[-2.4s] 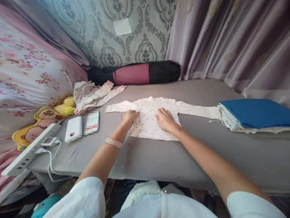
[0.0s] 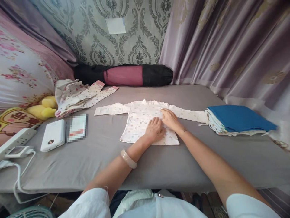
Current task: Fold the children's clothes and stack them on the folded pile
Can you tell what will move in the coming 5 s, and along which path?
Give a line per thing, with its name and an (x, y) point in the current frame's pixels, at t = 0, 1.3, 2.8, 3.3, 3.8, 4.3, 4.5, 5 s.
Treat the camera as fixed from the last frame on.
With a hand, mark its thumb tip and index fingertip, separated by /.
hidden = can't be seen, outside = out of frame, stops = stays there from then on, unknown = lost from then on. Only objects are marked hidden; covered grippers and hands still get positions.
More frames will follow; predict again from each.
left hand: (166, 130)/(162, 120) (149, 122)/(140, 115) (144, 120)/(137, 114) (146, 127)/(144, 119) (137, 125)/(134, 117) (143, 120)/(139, 118) (156, 118)/(157, 115) (169, 112)/(168, 108)
right hand: (164, 115)/(160, 111) (158, 101)/(158, 101) (149, 113)/(150, 108) (159, 127)/(158, 119) (165, 127)/(163, 119) (203, 114)/(200, 115) (209, 114)/(208, 115) (207, 115)/(207, 113)

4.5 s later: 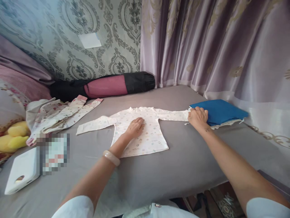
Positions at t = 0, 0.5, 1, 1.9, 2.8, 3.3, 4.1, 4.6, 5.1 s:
left hand: (143, 125)/(144, 121) (156, 117)/(155, 112) (158, 117)/(154, 111) (159, 119)/(155, 110) (124, 115)/(126, 113) (128, 116)/(128, 111) (126, 118)/(129, 116) stops

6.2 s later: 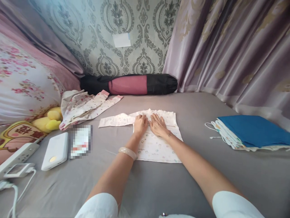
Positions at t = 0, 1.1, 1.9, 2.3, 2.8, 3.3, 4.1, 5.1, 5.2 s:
left hand: (145, 119)/(146, 118) (152, 121)/(150, 117) (153, 122)/(150, 116) (148, 140)/(147, 130) (149, 145)/(147, 134) (123, 122)/(124, 120) (108, 117)/(105, 115) (146, 105)/(144, 104) (152, 106)/(149, 106)
right hand: (149, 121)/(151, 115) (165, 121)/(170, 115) (167, 134)/(168, 125) (173, 156)/(169, 144) (162, 126)/(162, 119) (158, 121)/(158, 121) (137, 119)/(138, 113) (155, 112)/(152, 113) (160, 111)/(153, 113)

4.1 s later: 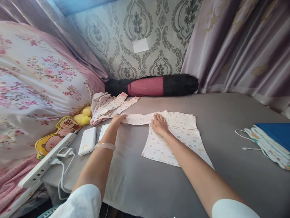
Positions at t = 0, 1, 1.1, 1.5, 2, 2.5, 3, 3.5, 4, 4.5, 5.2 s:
left hand: (127, 117)/(124, 115) (163, 107)/(160, 106) (169, 108)/(166, 108) (158, 119)/(158, 114) (164, 121)/(161, 116) (164, 122)/(160, 116) (167, 124)/(165, 118) (165, 123)/(161, 117) (165, 124)/(161, 117) (154, 141)/(151, 131) (151, 150)/(145, 152)
right hand: (153, 120)/(154, 115) (172, 114)/(168, 115) (177, 114)/(170, 115) (185, 112)/(175, 113) (181, 118)/(182, 115) (187, 123)/(187, 114) (170, 124)/(169, 119) (176, 122)/(180, 118) (175, 124)/(178, 119) (195, 153)/(189, 144) (207, 162)/(214, 168)

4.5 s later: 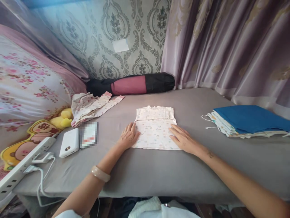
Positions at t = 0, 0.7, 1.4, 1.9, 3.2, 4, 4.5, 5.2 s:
left hand: (139, 132)/(136, 124) (136, 138)/(130, 142) (133, 144)/(131, 147) (134, 116)/(138, 117) (140, 112)/(135, 113) (157, 120)/(156, 116) (156, 122)/(155, 117) (150, 120)/(148, 116)
right hand: (172, 136)/(168, 130) (181, 141)/(185, 144) (189, 144)/(189, 148) (188, 119)/(179, 116) (176, 113)/(173, 112) (157, 122)/(155, 115) (159, 121)/(158, 115) (162, 121)/(163, 114)

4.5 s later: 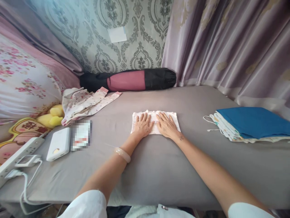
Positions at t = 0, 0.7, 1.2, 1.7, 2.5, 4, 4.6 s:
left hand: (154, 123)/(153, 117) (148, 121)/(146, 116) (143, 120)/(141, 115) (146, 118)/(143, 113) (125, 112)/(131, 113) (120, 116)/(123, 115) (114, 116)/(118, 115)
right hand: (158, 122)/(157, 115) (161, 121)/(162, 114) (167, 119)/(170, 113) (164, 119)/(167, 112) (154, 119)/(158, 112) (138, 119)/(142, 113) (128, 122)/(132, 115)

